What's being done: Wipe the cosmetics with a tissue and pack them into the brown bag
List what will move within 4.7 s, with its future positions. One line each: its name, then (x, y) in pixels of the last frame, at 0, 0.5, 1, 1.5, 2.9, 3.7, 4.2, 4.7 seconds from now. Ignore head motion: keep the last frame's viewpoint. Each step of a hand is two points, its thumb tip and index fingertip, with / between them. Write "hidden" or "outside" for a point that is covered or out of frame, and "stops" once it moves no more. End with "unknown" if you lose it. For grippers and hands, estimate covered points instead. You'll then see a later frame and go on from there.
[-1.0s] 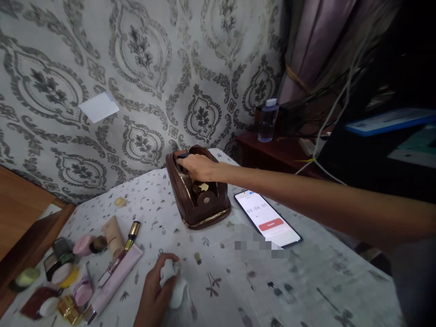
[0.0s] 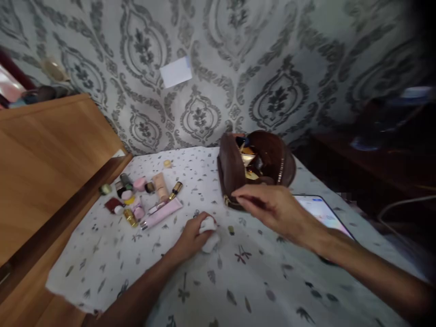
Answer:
white tissue: (209, 233) (168, 201) (151, 184) (158, 220) (162, 208) (148, 202) (153, 196) (180, 228)
pink tube with silver cap: (162, 213) (162, 213) (162, 213) (167, 210) (171, 234) (168, 225) (165, 223) (179, 208)
left hand: (212, 228)/(215, 226) (169, 199)/(171, 195) (149, 187)/(149, 181) (157, 226)/(155, 214) (162, 210)/(165, 197) (149, 194)/(165, 195) (149, 200)/(161, 190) (177, 230)/(189, 211)
right hand: (239, 197)/(232, 201) (187, 216)/(189, 213) (169, 228)/(175, 225) (173, 227)/(176, 224) (167, 225)/(165, 224) (168, 223)/(169, 226) (155, 243)/(162, 217) (180, 217)/(176, 221)

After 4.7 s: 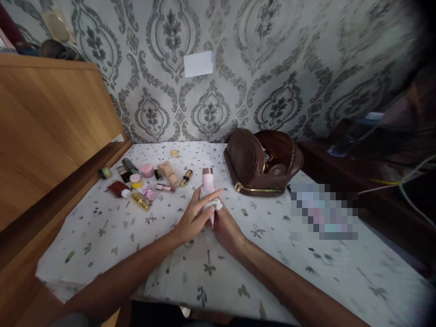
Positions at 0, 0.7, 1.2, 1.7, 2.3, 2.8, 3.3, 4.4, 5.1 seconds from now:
white tissue: (215, 204) (175, 182) (193, 197) (193, 199) (181, 189) (189, 195) (195, 202) (184, 228) (194, 219)
pink tube with silver cap: (208, 189) (196, 202) (203, 196) (200, 200) (200, 205) (198, 210) (198, 213) (205, 218) (214, 212)
left hand: (216, 205)/(222, 190) (184, 176)/(184, 173) (197, 187)/(206, 186) (203, 194)/(204, 189) (189, 184)/(191, 179) (187, 181)/(194, 184) (206, 213)/(204, 208) (199, 229)/(202, 218) (202, 232)/(202, 218)
right hand: (212, 196)/(202, 202) (200, 210)/(195, 206) (205, 203)/(196, 204) (201, 208)/(199, 212) (200, 217)/(199, 195) (201, 221)/(193, 199) (215, 199)/(212, 185) (221, 196)/(213, 190) (224, 190)/(222, 194)

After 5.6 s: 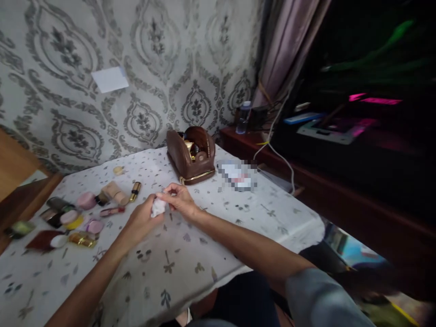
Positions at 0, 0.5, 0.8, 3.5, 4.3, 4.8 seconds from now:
white tissue: (158, 208) (146, 218) (148, 214) hidden hidden (183, 135)
pink tube with silver cap: (161, 197) (154, 208) (157, 200) (191, 143) stops
left hand: (162, 213)/(163, 204) (162, 215)/(159, 213) (159, 208)/(152, 209) (184, 139)/(182, 139) (183, 137)/(185, 138) (181, 139)/(180, 141)
right hand: (156, 193)/(165, 196) (160, 189)/(159, 197) (155, 199)/(153, 199) (193, 142)/(194, 144) (194, 141)/(188, 139) (195, 140)/(190, 141)

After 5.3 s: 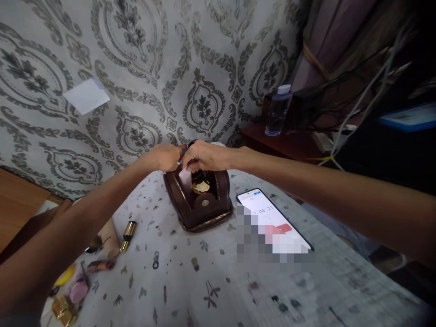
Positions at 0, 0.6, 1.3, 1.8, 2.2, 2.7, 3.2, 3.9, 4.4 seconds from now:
white tissue: (177, 158) (178, 152) (165, 165) (163, 159) (161, 151) (158, 142) (133, 267) hidden hidden
right hand: (192, 167)/(186, 175) (188, 167)/(181, 173) (193, 166)/(185, 171) (197, 162)/(190, 166) (196, 162)/(192, 165) (196, 161)/(188, 161) (178, 213)/(172, 216) (127, 250)/(121, 247) (125, 235)/(124, 227)

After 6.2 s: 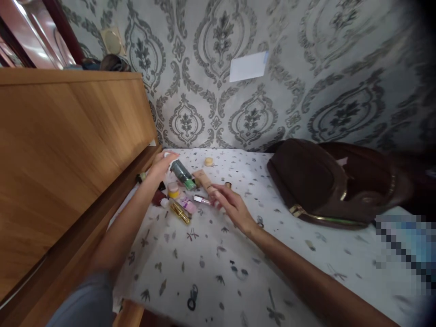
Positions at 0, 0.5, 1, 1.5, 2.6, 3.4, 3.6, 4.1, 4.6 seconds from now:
white tissue: hidden (203, 198) (216, 202) (234, 223) (256, 239) (244, 249) (251, 253) (219, 249) (247, 255)
dark green bottle: hidden (221, 207) (235, 216) (241, 228) (234, 240) (239, 255) (240, 258) (239, 253) (257, 250)
right hand: (216, 192)/(210, 189) (233, 221)/(229, 210) (250, 225)/(244, 218) (241, 234)/(242, 229) (258, 255)/(263, 251) (256, 264)/(258, 262) (259, 264)/(260, 267) (257, 265)/(254, 262) (266, 258)/(262, 246)

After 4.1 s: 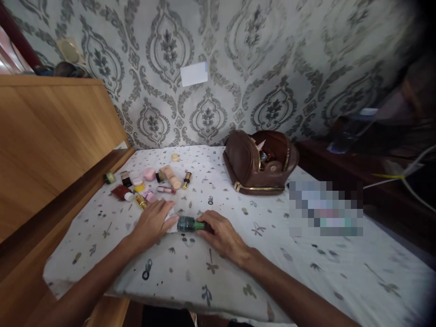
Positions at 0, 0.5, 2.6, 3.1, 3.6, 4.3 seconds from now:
white tissue: (172, 223) (194, 225) hidden (195, 165) (237, 178) (236, 196)
dark green bottle: (188, 224) (200, 218) (208, 189) (215, 187) (279, 174) (290, 134)
left hand: (175, 215)/(174, 207) (197, 228)/(198, 212) unknown
right hand: (199, 229)/(197, 227) (200, 219)/(201, 212) (212, 210)/(221, 210) (218, 203)/(227, 204) (329, 162)/(317, 167) (294, 126)/(289, 125)

